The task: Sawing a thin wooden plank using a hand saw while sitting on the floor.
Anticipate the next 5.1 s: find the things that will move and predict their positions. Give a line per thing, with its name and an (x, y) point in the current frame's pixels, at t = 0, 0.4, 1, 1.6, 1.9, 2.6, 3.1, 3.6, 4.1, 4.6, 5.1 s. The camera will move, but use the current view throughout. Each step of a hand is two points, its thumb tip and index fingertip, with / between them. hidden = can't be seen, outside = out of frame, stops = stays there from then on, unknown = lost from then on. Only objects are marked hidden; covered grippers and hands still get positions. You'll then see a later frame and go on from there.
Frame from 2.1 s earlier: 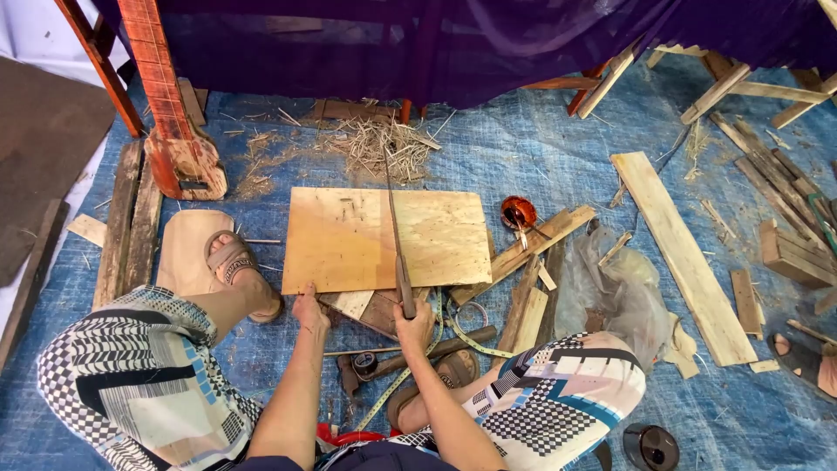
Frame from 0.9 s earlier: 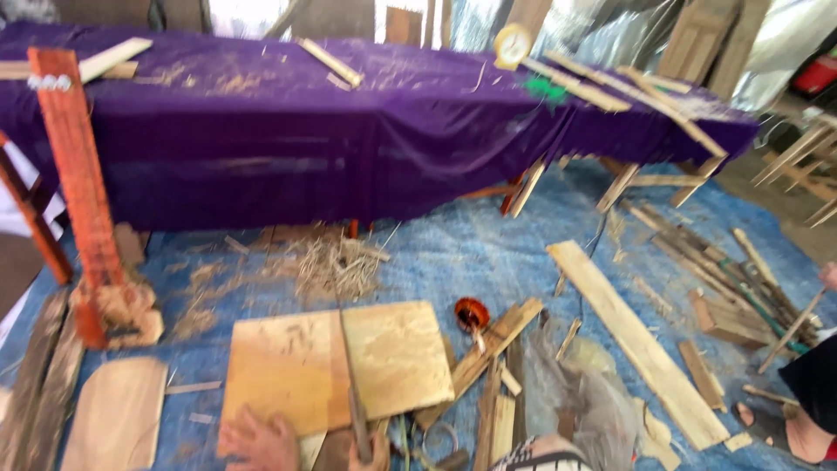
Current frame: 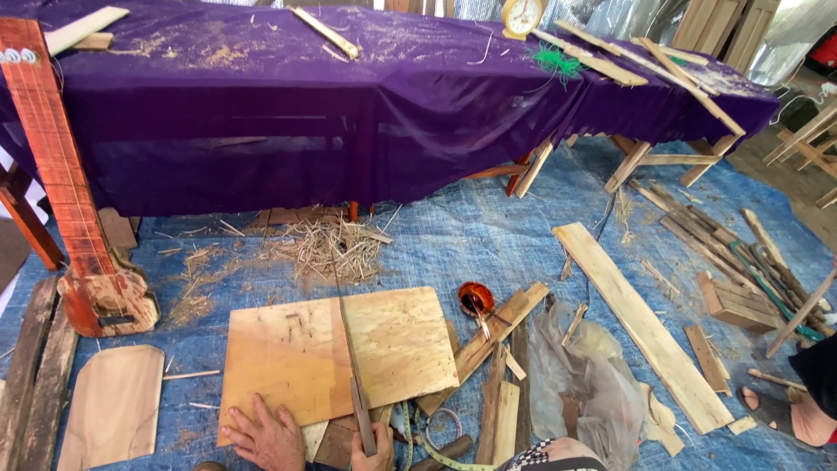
hand saw with wooden handle: (353, 369) (352, 370) (352, 370) (352, 369) (350, 370) (349, 381) (351, 373) (349, 358) (350, 349) (352, 350) (356, 388)
left hand: (279, 406)/(253, 395) (279, 411)/(252, 397) (280, 412)/(251, 398) (280, 411)/(253, 398) (279, 413)/(250, 400) (294, 403)/(276, 384) (330, 329)/(320, 311) (330, 302)/(323, 322) (328, 308)/(324, 324) (330, 309)/(326, 327) (327, 314)/(322, 303)
right hand: (358, 436)/(366, 431) (356, 440)/(364, 436) (357, 440)/(365, 437) (357, 440)/(366, 437) (355, 441)/(363, 440) (350, 453)/(362, 456) (354, 454)/(356, 455) (351, 427)/(349, 426) (358, 406)/(361, 413) (355, 415)/(356, 425) (359, 460)/outside

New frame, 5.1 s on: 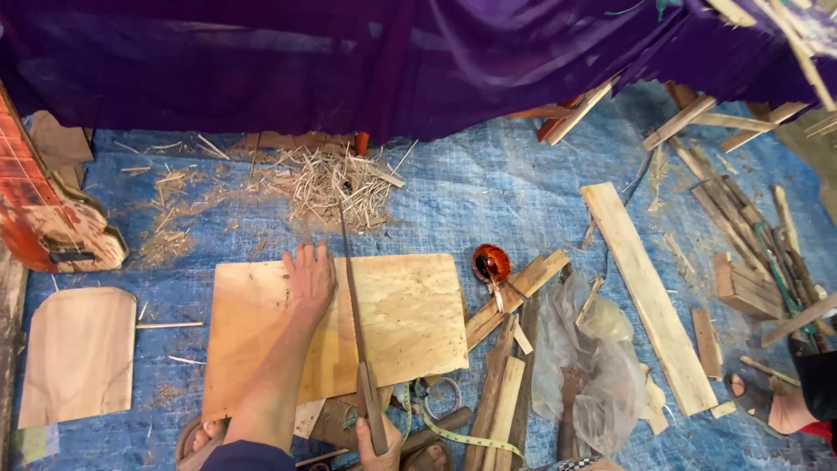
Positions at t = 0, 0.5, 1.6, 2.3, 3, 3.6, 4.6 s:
left hand: (328, 257)/(321, 242) (324, 301)/(311, 283) (294, 385)/(295, 399) (274, 411)/(239, 393) (268, 402)/(231, 390) (270, 396)/(230, 387) (306, 375)/(304, 370)

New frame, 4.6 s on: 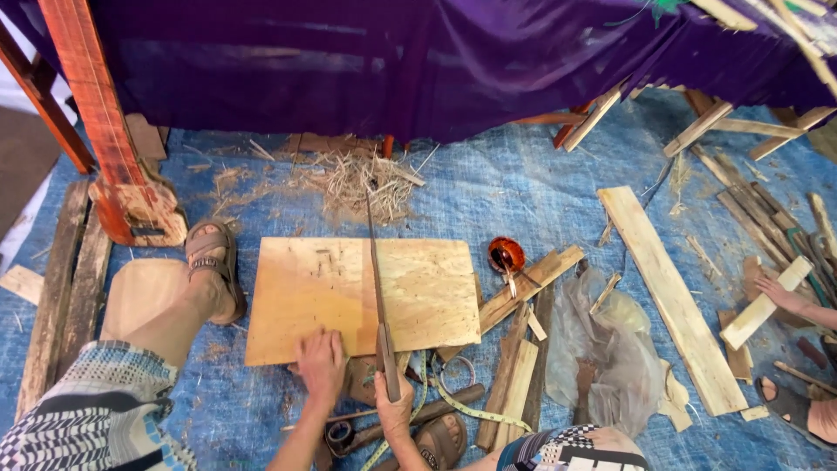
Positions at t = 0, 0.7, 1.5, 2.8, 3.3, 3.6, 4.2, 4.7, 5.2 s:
hand saw with wooden handle: (381, 309) (389, 313) (385, 271) (387, 292) (388, 306) stops
left hand: (336, 337)/(334, 335) (350, 258)/(342, 246) (360, 242)/(355, 257) (367, 247)/(361, 269) (367, 241)/(362, 261) (366, 243)/(361, 266) (369, 243)/(362, 266) (371, 242)/(363, 260) (371, 242)/(364, 259)
right hand: (378, 375)/(377, 380) (385, 383)/(387, 386) (387, 329)/(385, 334) (385, 356)/(384, 361) (389, 375)/(390, 385) (386, 375)/(386, 384) (386, 379)/(387, 391) (383, 383)/(384, 396) (382, 375)/(381, 389)

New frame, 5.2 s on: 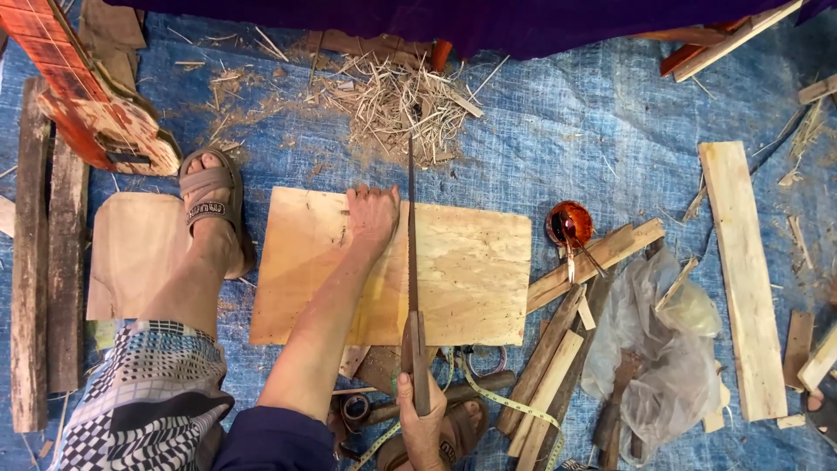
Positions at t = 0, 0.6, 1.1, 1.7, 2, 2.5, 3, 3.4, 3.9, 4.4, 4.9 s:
hand saw with wooden handle: (413, 290) (420, 281) (414, 239) (415, 312) (418, 318) (419, 328) (422, 331) (418, 330) (421, 318) (419, 300) (419, 299)
left hand: (396, 187)/(385, 205) (394, 186)/(385, 203) (392, 185)/(383, 205) (389, 181)/(378, 199) (384, 212)/(380, 190) (375, 279)/(368, 259) (364, 285)/(353, 265) (364, 286)/(353, 264) (394, 219)/(385, 189) (389, 189)/(376, 193) (384, 186)/(373, 196)
right hand: (402, 377)/(399, 388) (421, 363)/(417, 376) (407, 314)/(407, 329) (409, 404)/(409, 418) (415, 409)/(412, 418) (417, 410)/(413, 431) (416, 415)/(410, 430) (405, 413)/(404, 426) (406, 409)/(407, 412) (414, 395)/(417, 398) (416, 398)/(418, 404)

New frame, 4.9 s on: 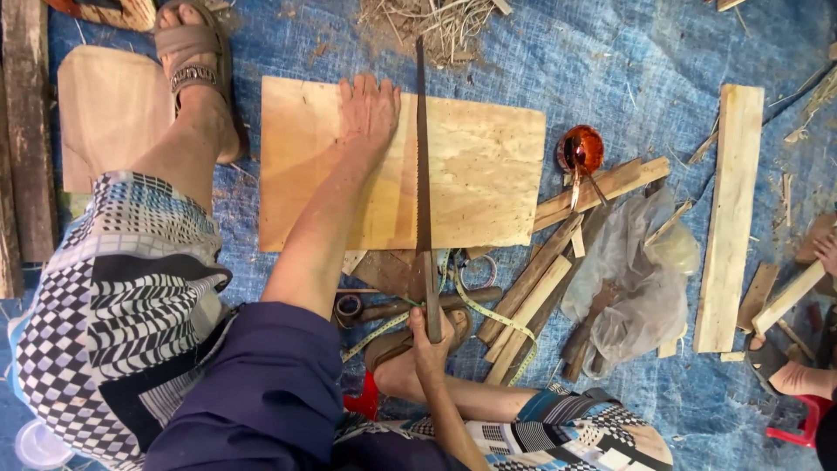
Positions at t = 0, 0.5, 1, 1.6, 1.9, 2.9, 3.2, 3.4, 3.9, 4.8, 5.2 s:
hand saw with wooden handle: (424, 216) (422, 215) (422, 210) (425, 175) (421, 213) (424, 184) (422, 183) (419, 228) (424, 221) (422, 243) (429, 245)
left hand: (396, 87)/(382, 99) (394, 90)/(380, 102) (396, 101)/(387, 101) (391, 98)/(380, 117) (387, 95)/(377, 118) (394, 97)/(383, 123) (391, 89)/(379, 113) (391, 86)/(383, 115) (397, 88)/(387, 112) (395, 91)/(384, 107) (350, 136)/(337, 108)
right hand: (412, 311)/(412, 318) (411, 311)/(412, 318) (409, 297)/(407, 305) (418, 251)/(415, 258) (418, 291)/(418, 304) (406, 255)/(404, 258) (415, 261)/(410, 266) (410, 306)/(406, 313) (414, 302)/(409, 317) (412, 330)/(412, 336) (422, 328)/(416, 350)

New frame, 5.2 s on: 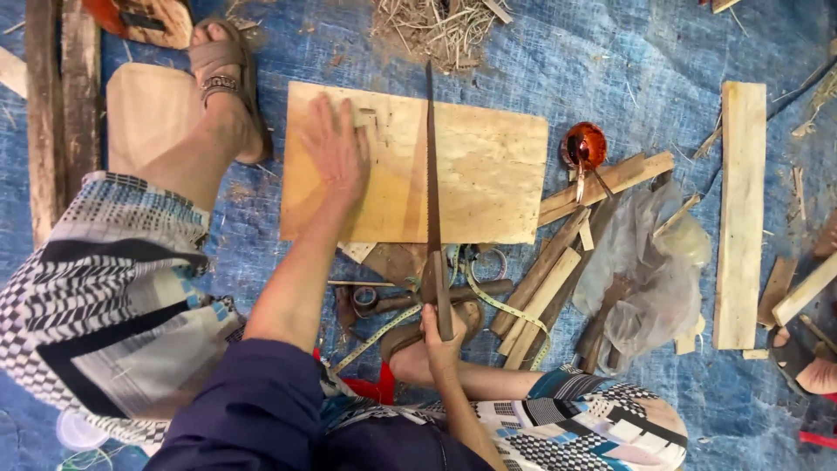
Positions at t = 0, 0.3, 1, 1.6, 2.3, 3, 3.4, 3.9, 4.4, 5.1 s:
hand saw with wooden handle: (434, 225) (434, 234) (436, 232) (432, 222) (447, 218) (455, 267) (461, 276) (476, 272) (477, 224) (448, 243)
thin rectangular plywood board: (415, 169) (415, 169) (415, 169) (412, 165) (418, 142) (441, 145) (436, 159) (443, 153) (432, 140) (419, 183)
left hand: (360, 128)/(348, 102) (332, 149)/(306, 124) (329, 156)/(299, 131) (416, 95)/(400, 97) (428, 44)/(411, 59) (458, 63)/(437, 86) (446, 129)/(424, 103) (438, 120)/(434, 112) (446, 73)/(438, 60) (409, 101)/(399, 111)
right hand: (429, 303)/(424, 325) (424, 310)/(420, 331) (425, 312)/(421, 331) (420, 302)/(421, 311) (436, 322)/(437, 326) (438, 401)/(440, 394) (460, 403)/(458, 399) (472, 399)/(470, 397) (476, 316)/(474, 315) (448, 326)/(449, 321)

